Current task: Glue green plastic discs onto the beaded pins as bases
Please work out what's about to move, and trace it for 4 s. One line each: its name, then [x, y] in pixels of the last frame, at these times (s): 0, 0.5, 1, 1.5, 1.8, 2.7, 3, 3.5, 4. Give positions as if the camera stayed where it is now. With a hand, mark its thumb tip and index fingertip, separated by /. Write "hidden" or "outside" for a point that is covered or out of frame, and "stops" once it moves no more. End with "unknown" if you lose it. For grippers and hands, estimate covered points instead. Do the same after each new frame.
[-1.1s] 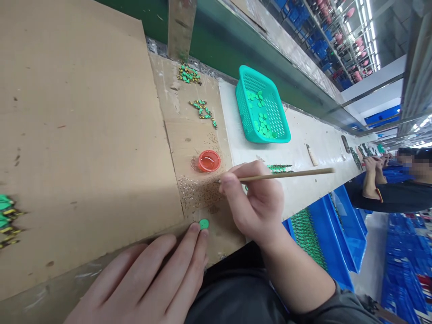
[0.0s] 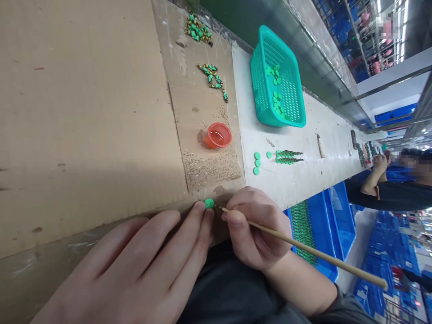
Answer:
thin wooden glue stick: [302, 246] [297, 243] [284, 225] [260, 246] [288, 269] [317, 299] [335, 305] [334, 310] [267, 223]
green and gold beaded pin: hidden hidden hidden hidden hidden outside outside [272, 318] [168, 251]
right hand: [233, 217]/[228, 225] [230, 214]/[226, 224] [240, 212]/[229, 204] [218, 224]/[214, 237] [262, 235]/[239, 232] outside/[262, 300] unknown

